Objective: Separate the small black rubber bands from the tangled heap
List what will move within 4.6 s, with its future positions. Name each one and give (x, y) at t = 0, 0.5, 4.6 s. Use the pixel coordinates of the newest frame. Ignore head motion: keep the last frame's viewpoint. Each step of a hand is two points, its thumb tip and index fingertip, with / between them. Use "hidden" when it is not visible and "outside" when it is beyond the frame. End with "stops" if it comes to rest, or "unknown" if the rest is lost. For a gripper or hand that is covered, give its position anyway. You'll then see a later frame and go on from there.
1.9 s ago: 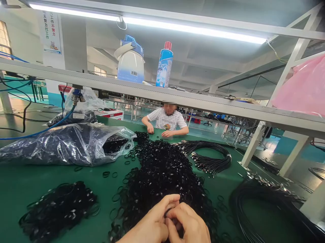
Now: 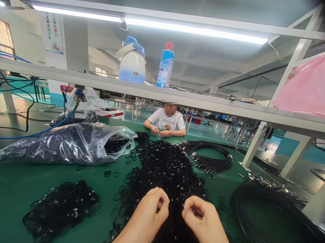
left hand: (166, 203)/(169, 211) (160, 192)/(165, 191) (180, 200)/(177, 203)
right hand: (185, 212)/(186, 217) (201, 200)/(199, 206) (184, 202)/(180, 200)

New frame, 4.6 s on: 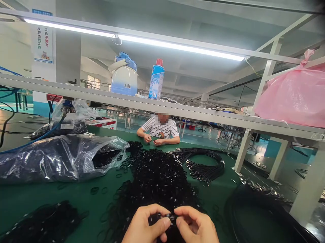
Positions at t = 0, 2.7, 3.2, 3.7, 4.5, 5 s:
small bunch of black rubber bands: (168, 218) (169, 215) (172, 216) (170, 220) (161, 224) (160, 224)
left hand: (173, 214)/(170, 218) (170, 209)/(162, 225) (171, 218)/(173, 216) (173, 215)/(169, 227) (167, 224)/(169, 233) (166, 225)/(168, 235)
right hand: (177, 217)/(173, 214) (173, 216)/(170, 216) (175, 217)/(173, 213) (174, 220)/(173, 218) (174, 221)/(170, 214) (175, 226)/(171, 222)

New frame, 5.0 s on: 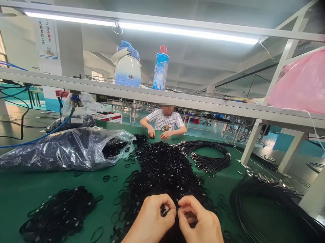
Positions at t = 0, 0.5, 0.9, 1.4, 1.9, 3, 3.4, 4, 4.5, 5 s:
small bunch of black rubber bands: (168, 209) (158, 202) (163, 208) (174, 208) (163, 209) (166, 203) (172, 205) (166, 199) (164, 206) (159, 214)
small black rubber band: hidden hidden hidden hidden hidden hidden hidden (189, 208) (184, 214) (188, 208)
left hand: (173, 210)/(175, 218) (168, 207)/(170, 212) (170, 192)/(174, 201) (177, 204)/(178, 209) (174, 194)/(172, 201) (173, 199)/(173, 207) (178, 200)/(174, 205) (173, 196)/(171, 201) (175, 206)/(175, 214) (171, 193)/(175, 201)
right hand: (182, 211)/(178, 208) (192, 205)/(189, 205) (187, 200)/(183, 199) (181, 206)/(178, 204) (187, 201)/(183, 197) (186, 207)/(181, 206) (178, 213)/(176, 209) (185, 204)/(184, 201) (181, 211)/(183, 205) (185, 206)/(186, 203)

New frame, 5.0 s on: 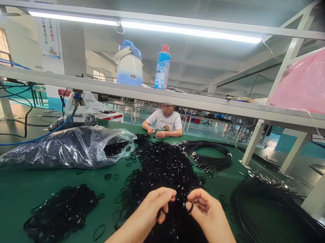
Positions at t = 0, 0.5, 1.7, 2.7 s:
small bunch of black rubber bands: (160, 213) (161, 206) (172, 212) (170, 209)
left hand: (172, 191)/(176, 200) (166, 181)/(172, 187) (175, 211)/(183, 210) (175, 207)/(177, 211)
right hand: (186, 205)/(187, 202) (194, 207)/(187, 206) (184, 205)/(184, 202) (180, 206)/(177, 206)

